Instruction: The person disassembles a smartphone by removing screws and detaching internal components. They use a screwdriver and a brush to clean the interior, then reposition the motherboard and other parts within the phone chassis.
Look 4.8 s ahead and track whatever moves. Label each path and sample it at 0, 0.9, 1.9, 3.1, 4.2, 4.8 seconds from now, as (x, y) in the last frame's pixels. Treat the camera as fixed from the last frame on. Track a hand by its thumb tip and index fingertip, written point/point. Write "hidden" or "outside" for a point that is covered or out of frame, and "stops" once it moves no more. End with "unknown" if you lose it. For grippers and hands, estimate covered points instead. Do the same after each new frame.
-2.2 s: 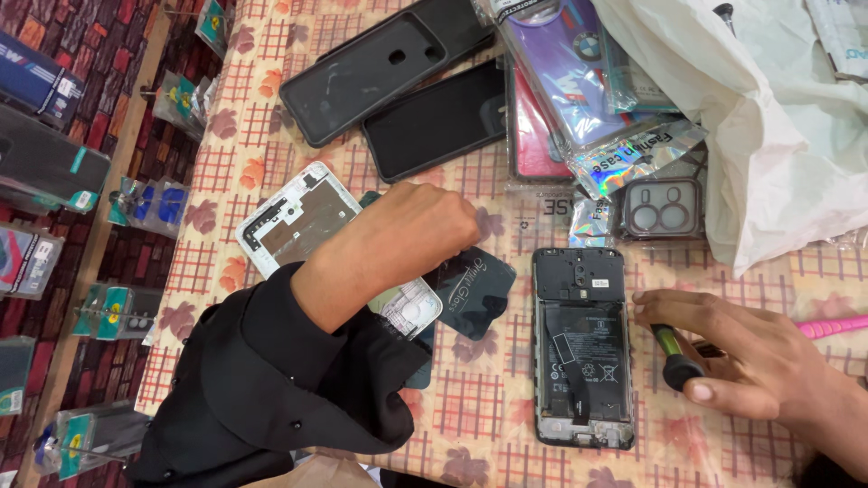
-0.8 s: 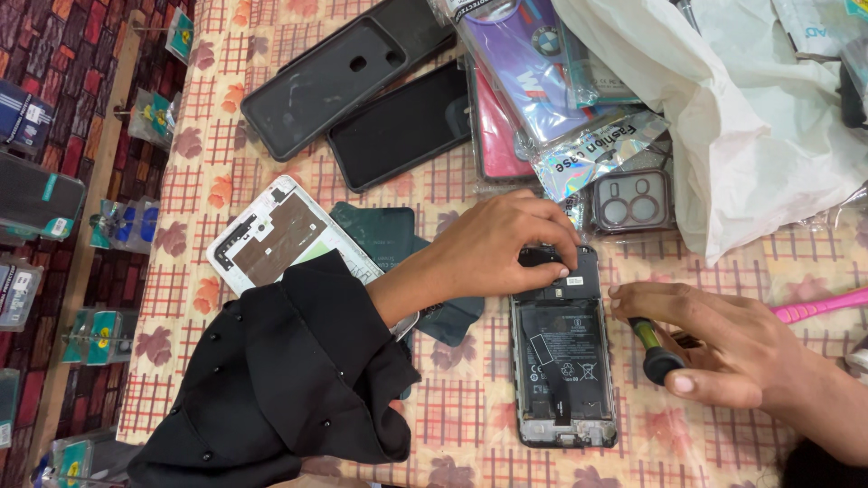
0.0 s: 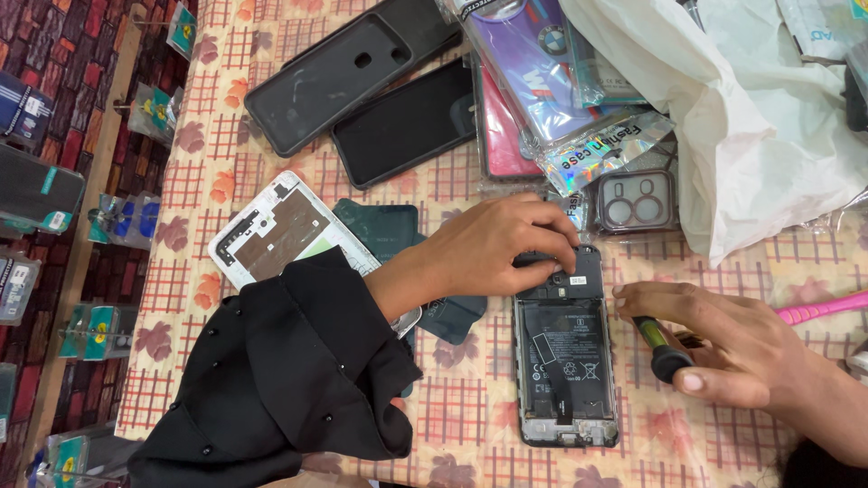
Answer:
green and black screwdriver: (659, 343) (658, 340) (733, 268) (612, 263) (622, 255) (618, 285)
left hand: (546, 268)/(564, 270) (547, 271)/(568, 265) (556, 280)/(563, 252) (556, 277)/(561, 260) (549, 306)/(564, 262) (549, 303)/(567, 257)
right hand: (679, 367)/(644, 307) (663, 358)/(657, 339) (663, 293)/(796, 252) (598, 287)/(656, 248) (608, 283)/(648, 245) (588, 317)/(611, 268)

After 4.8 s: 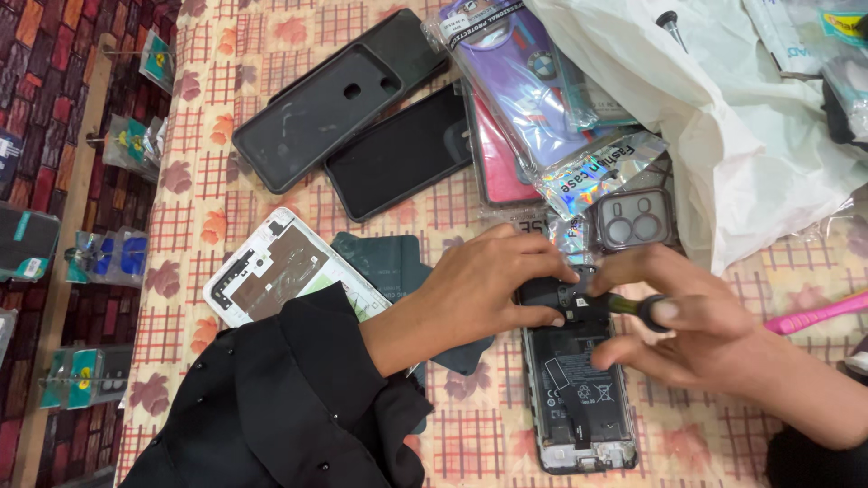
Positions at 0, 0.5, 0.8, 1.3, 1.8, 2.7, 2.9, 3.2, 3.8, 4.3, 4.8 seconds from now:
green and black screwdriver: (625, 306) (624, 292) (643, 283) (646, 282) (644, 290) (682, 289) (691, 290) (681, 315) (675, 309) (668, 300) (661, 293)
left hand: (555, 326)/(569, 277) (552, 328)/(564, 284) (555, 329)/(565, 282) (557, 326)/(563, 277) (556, 329)/(567, 279) (554, 327)/(575, 263) (551, 327)/(574, 259) (517, 323)/(572, 261) (523, 319)/(551, 279) (534, 327)/(556, 281) (527, 324)/(544, 288)
right hand: (597, 338)/(620, 293) (609, 302)/(677, 286) (615, 305)/(678, 281) (626, 318)/(598, 273) (637, 305)/(611, 285) (626, 309)/(681, 266) (681, 316)/(653, 279) (747, 329)/(635, 298) (726, 316)/(635, 301) (689, 306)/(633, 307) (629, 319)/(630, 292)

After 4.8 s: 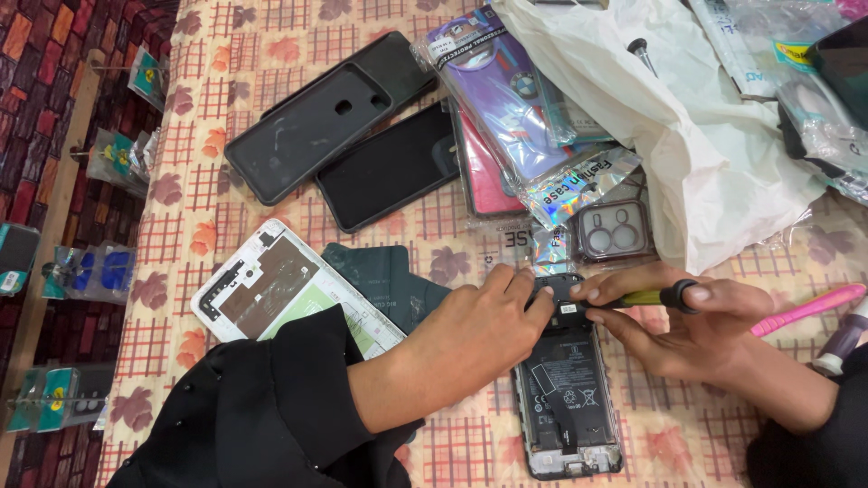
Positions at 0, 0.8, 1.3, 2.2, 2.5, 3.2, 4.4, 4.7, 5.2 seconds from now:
green and black screwdriver: (640, 298) (608, 279) (611, 274) (618, 292) (602, 308) (607, 314) (702, 295) (720, 310) (548, 276)
black plastic motherboard cover: (563, 300) (563, 300) (563, 300) (563, 300) (563, 300) (563, 300) (574, 300) (534, 320) (475, 319)
left hand: (514, 330)/(530, 294) (491, 334)/(536, 285) (521, 329)/(536, 295) (535, 351)/(536, 301) (538, 348)/(532, 302) (532, 340)/(539, 292) (533, 304)/(551, 277) (492, 317)/(503, 289) (463, 330)/(471, 307)
right hand: (611, 324)/(612, 298) (596, 305)/(642, 266) (586, 316)/(651, 264) (583, 306)/(653, 280) (585, 322)/(639, 308) (581, 339)/(639, 320) (643, 299)/(776, 281) (650, 312)/(803, 293) (517, 296)/(586, 254)

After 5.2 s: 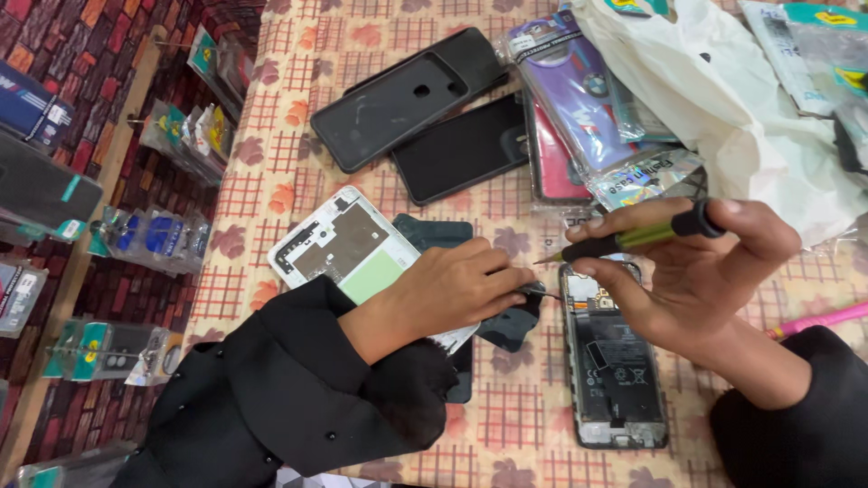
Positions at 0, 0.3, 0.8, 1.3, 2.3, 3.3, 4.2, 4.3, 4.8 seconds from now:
green and black screwdriver: (633, 237) (624, 225) (608, 227) (610, 272) (572, 290) (563, 287) (561, 294) (570, 287) (576, 278)
black plastic motherboard cover: (533, 289) (530, 288) (525, 295) (523, 344) (524, 343) (518, 343) (517, 339) stops
left hand: (519, 299)/(530, 278) (510, 303)/(536, 284) (513, 308)/(530, 305) (522, 350)/(541, 347) (514, 351)/(537, 345) (515, 346)/(532, 342) (514, 341)/(535, 332) (511, 333)/(533, 330) (511, 333)/(528, 331)
right hand: (589, 262)/(686, 210) (582, 250)/(667, 189) (572, 255)/(644, 184) (584, 313)/(656, 222) (552, 336)/(590, 254) (564, 323)/(604, 261) (543, 341)/(596, 257) (551, 328)/(603, 248) (566, 317)/(601, 249)

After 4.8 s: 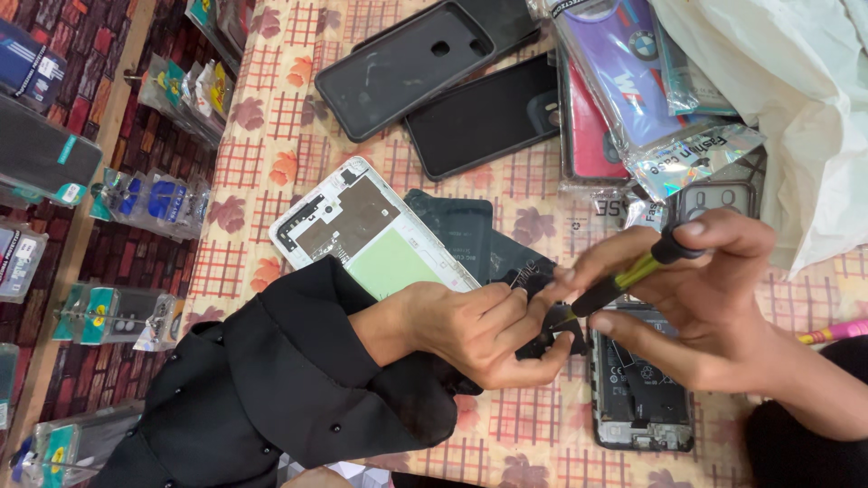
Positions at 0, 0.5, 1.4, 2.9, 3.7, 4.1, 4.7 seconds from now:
green and black screwdriver: (628, 277) (644, 278) (791, 201) (702, 392) (714, 384) (710, 384) (687, 383)
black plastic motherboard cover: (555, 335) (559, 332) (516, 209) (472, 203) stops
left hand: (541, 330)/(561, 330) (545, 330)/(568, 328) (515, 226)/(520, 203) (565, 418)/(608, 388) (565, 419)/(606, 389) (568, 418)/(607, 388) (554, 440)/(598, 391)
right hand: (609, 318)/(668, 248) (610, 308)/(684, 246) (725, 217)/(750, 178) (668, 382)/(660, 356) (677, 359)/(683, 352) (674, 372)/(680, 359) (649, 361)/(668, 349)

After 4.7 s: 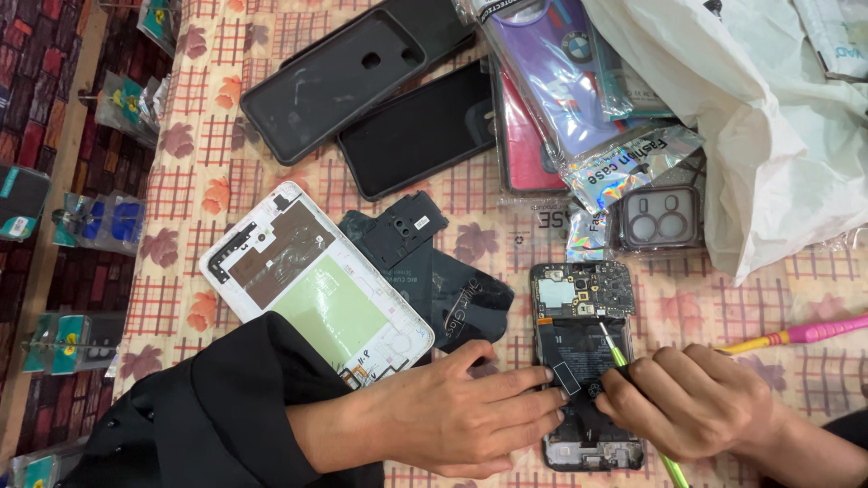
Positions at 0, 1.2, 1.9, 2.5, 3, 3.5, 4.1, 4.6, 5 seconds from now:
green and black screwdriver: (640, 404) (641, 359) (628, 326) (757, 305) (715, 284) (833, 286) (813, 245) (811, 246) (803, 291)
phone motherboard: (582, 290) (582, 290) (571, 290) (651, 278) (682, 291) (701, 298) stops
pink and yellow toothbrush: (800, 335) (800, 335) (800, 335) (800, 335) (800, 335) (800, 335) (800, 335) (787, 305) (665, 323)
left hand: (507, 467)/(549, 415) (517, 437)/(564, 358) (527, 415)/(555, 365) (517, 398)/(551, 364) (517, 401)/(550, 368) (523, 424)/(539, 367) (525, 424)/(554, 353) stops
right hand: (601, 381)/(621, 367) (631, 355)/(611, 330) (592, 319)/(594, 288) (674, 277)/(721, 242) (694, 275)/(693, 238) (803, 282)/(752, 249) (802, 273)/(758, 237) (789, 309)/(773, 289) (707, 329)/(657, 297)

